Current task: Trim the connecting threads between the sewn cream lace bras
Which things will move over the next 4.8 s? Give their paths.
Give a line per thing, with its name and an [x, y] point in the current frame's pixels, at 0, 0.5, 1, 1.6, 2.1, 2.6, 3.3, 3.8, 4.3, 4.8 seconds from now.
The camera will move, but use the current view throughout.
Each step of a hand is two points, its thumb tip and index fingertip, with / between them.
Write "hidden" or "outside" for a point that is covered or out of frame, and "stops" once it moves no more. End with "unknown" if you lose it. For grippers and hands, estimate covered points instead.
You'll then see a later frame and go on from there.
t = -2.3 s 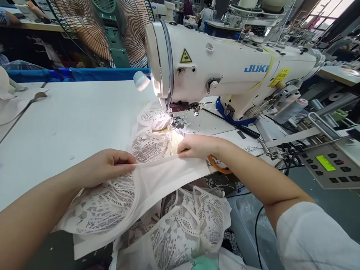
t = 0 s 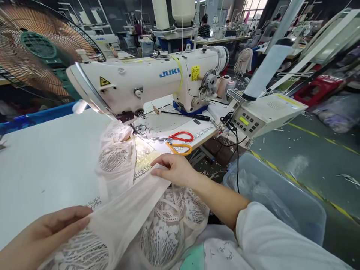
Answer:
cream lace bra: [104, 229] [109, 218] [72, 226] [86, 204] [86, 202] [41, 260] [92, 195] [76, 209] [45, 220] [27, 213]
red and orange scissors: [174, 141] [174, 141] [174, 141] [174, 141] [174, 141] [174, 141] [174, 141] [171, 146] [175, 148] [175, 126]
right hand: [149, 174]/[151, 168] [159, 166]/[160, 165] [136, 168]/[139, 170] [156, 183]/[153, 188] [156, 182]/[151, 185] [142, 178]/[146, 177] [149, 151]/[152, 152] [169, 142]/[169, 141] [180, 148]/[178, 147] [175, 128]/[178, 125]

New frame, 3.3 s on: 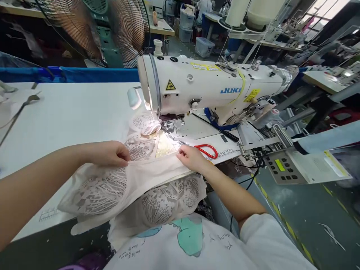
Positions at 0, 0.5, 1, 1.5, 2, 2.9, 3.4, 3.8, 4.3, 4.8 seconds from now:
cream lace bra: [124, 186] [104, 190] [80, 195] [81, 199] [131, 179] [133, 177] [120, 155] [135, 160] stops
red and orange scissors: [202, 151] [196, 154] [199, 157] [207, 136] [201, 127] stops
left hand: [128, 164]/[123, 169] [111, 168]/[106, 174] [84, 175]/[82, 179] [84, 181]/[73, 189] [143, 162]/[137, 167] [141, 158]/[137, 162] unknown
right hand: [177, 155]/[180, 157] [198, 152]/[196, 150] [205, 161]/[202, 158] [208, 140]/[212, 139] [162, 164]/[156, 159] [186, 159]/[185, 162] [179, 142]/[177, 146] [188, 158]/[184, 159] [189, 160]/[184, 160] [189, 163]/[184, 164]

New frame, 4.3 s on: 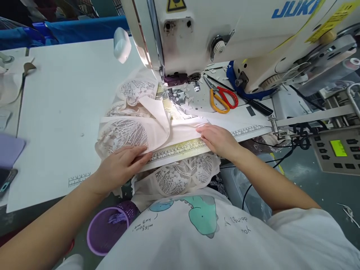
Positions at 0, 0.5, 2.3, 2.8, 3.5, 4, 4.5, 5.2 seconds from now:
cream lace bra: [141, 137] [140, 138] [139, 131] [50, 150] [110, 131] [91, 130] [89, 131] [101, 129]
left hand: [143, 158]/[145, 152] [140, 157]/[145, 157] [128, 161]/[145, 156] unknown
right hand: [202, 137]/[197, 137] [202, 141]/[196, 141] [195, 139]/[196, 138] [105, 188]/[112, 193] [149, 112]/[151, 103] [155, 134]/[169, 112] [190, 124]/[186, 127] [197, 122]/[193, 124]

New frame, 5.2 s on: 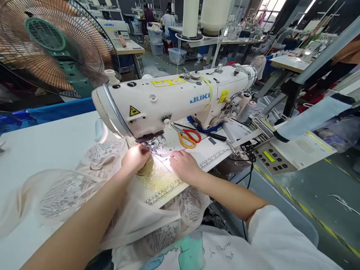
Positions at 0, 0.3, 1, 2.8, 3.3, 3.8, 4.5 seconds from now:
cream lace bra: [84, 201] [84, 201] [84, 201] [69, 218] [69, 216] [70, 222] [60, 237]
cream lace bra: [101, 157] [101, 157] [101, 157] hidden [6, 214] stops
small dark marking chalk: [212, 140] [212, 140] [212, 140] [144, 205] [144, 210] [140, 211] [140, 206]
left hand: [151, 151]/[147, 152] [152, 152]/[148, 153] [174, 177]/[173, 174] unknown
right hand: [174, 164]/[172, 165] [166, 161]/[164, 162] [217, 168]/[221, 173] [148, 209]/[143, 212] [146, 214]/[146, 218] [144, 214]/[143, 217] [141, 211]/[138, 209]

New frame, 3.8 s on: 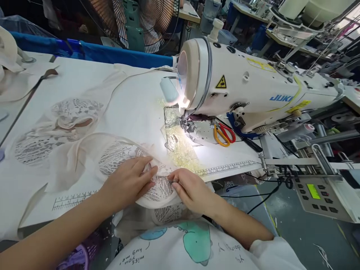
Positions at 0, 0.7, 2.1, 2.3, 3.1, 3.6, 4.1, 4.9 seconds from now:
cream lace bra: [118, 164] [104, 172] [103, 175] stops
small dark marking chalk: [172, 181] [167, 175] hidden hidden hidden [162, 162] [158, 164] [159, 159]
left hand: [154, 179]/[156, 171] [152, 188]/[149, 169] [153, 188]/[151, 168] [153, 187]/[152, 167] [153, 187]/[152, 167] [154, 187]/[155, 166] [154, 197]/[158, 170] [160, 189]/[161, 169]
right hand: [175, 185]/[174, 187] [171, 181]/[167, 177] [166, 169]/[163, 170] [171, 169]/[167, 171] [175, 172]/[172, 175] [167, 167]/[165, 168] [165, 168]/[163, 169] [165, 164]/[163, 163]

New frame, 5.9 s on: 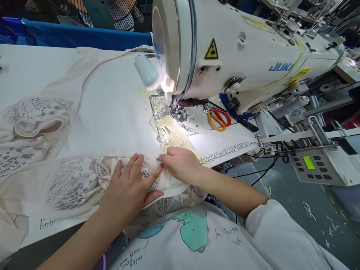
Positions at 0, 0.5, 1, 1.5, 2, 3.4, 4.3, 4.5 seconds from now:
cream lace bra: [93, 182] [92, 182] [94, 180] [88, 162] [86, 164] [94, 164] [98, 164] [101, 163]
small dark marking chalk: [159, 159] [163, 159] [178, 156] [187, 160] [152, 154] [182, 158] [187, 157] [181, 158]
left hand: [158, 187]/[160, 165] [158, 185]/[160, 165] [157, 182]/[157, 164] [156, 177]/[156, 160] [162, 180]/[159, 164] [174, 182]/[173, 167] [181, 183]/[178, 166] [186, 183]/[185, 165]
right hand: [164, 161]/[163, 162] [170, 162]/[169, 164] [183, 160]/[184, 165] [192, 164]/[189, 166] [160, 157]/[157, 157] [188, 161]/[185, 162] [194, 161]/[191, 162] [187, 161]/[185, 162]

